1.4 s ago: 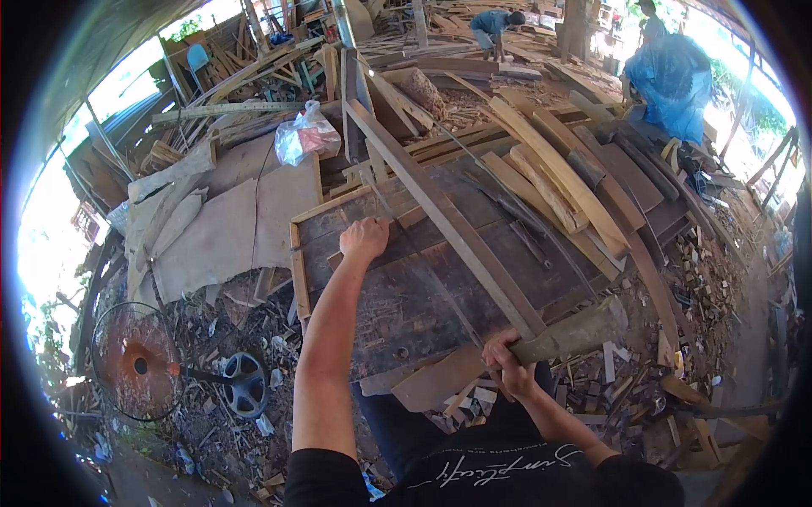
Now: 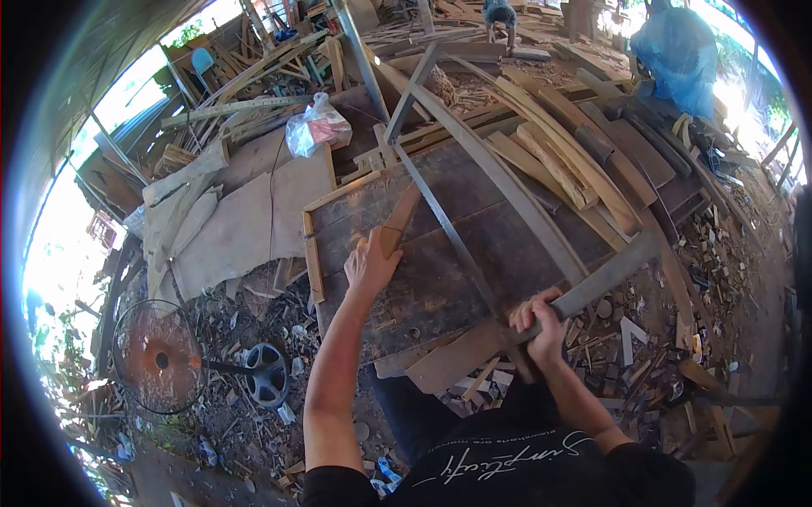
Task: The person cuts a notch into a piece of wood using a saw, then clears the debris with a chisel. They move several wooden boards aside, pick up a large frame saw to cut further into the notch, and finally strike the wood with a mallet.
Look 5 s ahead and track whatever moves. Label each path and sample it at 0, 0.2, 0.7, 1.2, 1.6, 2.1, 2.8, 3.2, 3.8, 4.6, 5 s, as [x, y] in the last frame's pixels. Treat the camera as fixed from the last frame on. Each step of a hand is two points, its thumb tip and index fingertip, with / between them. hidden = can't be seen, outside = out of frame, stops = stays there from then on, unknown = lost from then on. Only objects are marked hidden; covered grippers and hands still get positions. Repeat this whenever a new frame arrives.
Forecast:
wooden frame saw: [488, 203] [493, 193] [496, 185] [466, 192] [479, 173] [599, 123] [607, 140] [599, 160] stops
short flat wood piece: [391, 234] [389, 256] [379, 272] [367, 243] [383, 269] [383, 270] [384, 270] [382, 269] [386, 265] stops
left hand: [399, 250]/[378, 230] [399, 263]/[380, 236] [367, 265]/[393, 267] [380, 254]/[366, 244] [400, 267]/[376, 240] [399, 267]/[377, 241] [398, 267]/[376, 242] [397, 268]/[376, 243] [398, 265]/[374, 240] stops
right hand: [539, 301]/[541, 303] [560, 279]/[561, 281] [565, 267]/[568, 274] [557, 279]/[558, 284] [571, 278]/[564, 285] [684, 220]/[670, 236] [670, 203]/[663, 214] [674, 209]/[668, 225] [689, 221]/[692, 233] [651, 184]/[654, 191] [651, 181]/[658, 190]

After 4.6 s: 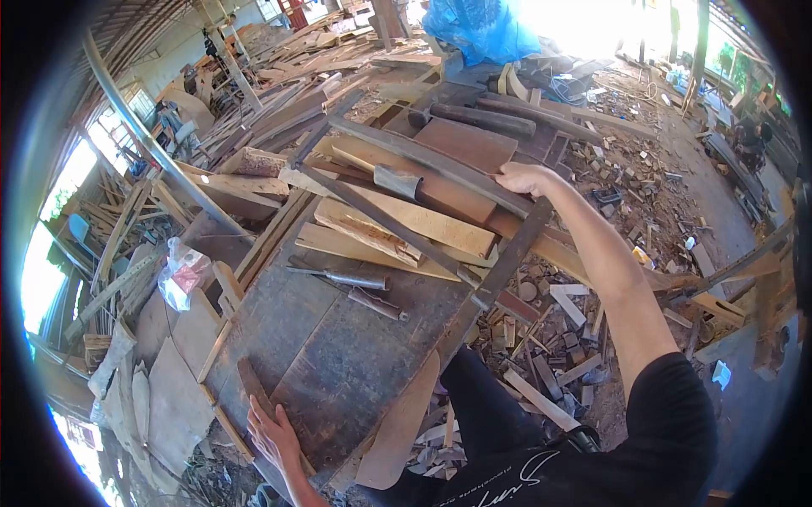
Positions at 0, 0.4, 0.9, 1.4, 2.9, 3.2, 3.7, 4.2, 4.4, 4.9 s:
short flat wood piece: [270, 412] [268, 414] [264, 413] [265, 414] [243, 420] [225, 397] [221, 390] [229, 397] [245, 406] [261, 413]
wooden club mallet: [482, 119] [482, 119] [482, 119] [443, 135] [292, 327] [270, 343] [205, 339] [219, 342] [277, 345] [296, 349]
left hand: [277, 409]/[249, 398] [276, 409]/[248, 398] [275, 410]/[247, 399] [274, 411]/[246, 400] [255, 434]/[238, 430] [236, 407]/[223, 408] [233, 398]/[220, 404] [235, 401]/[223, 401] [247, 410]/[233, 407] [242, 381]/[228, 371]
right hand: [486, 179]/[498, 179] [484, 176]/[502, 175] [491, 180]/[499, 169] [478, 167]/[500, 167] [338, 435]/[333, 395] [307, 432]/[309, 389] [250, 399]/[239, 365] [254, 409]/[252, 375] [306, 406]/[302, 373] [323, 389]/[327, 366]

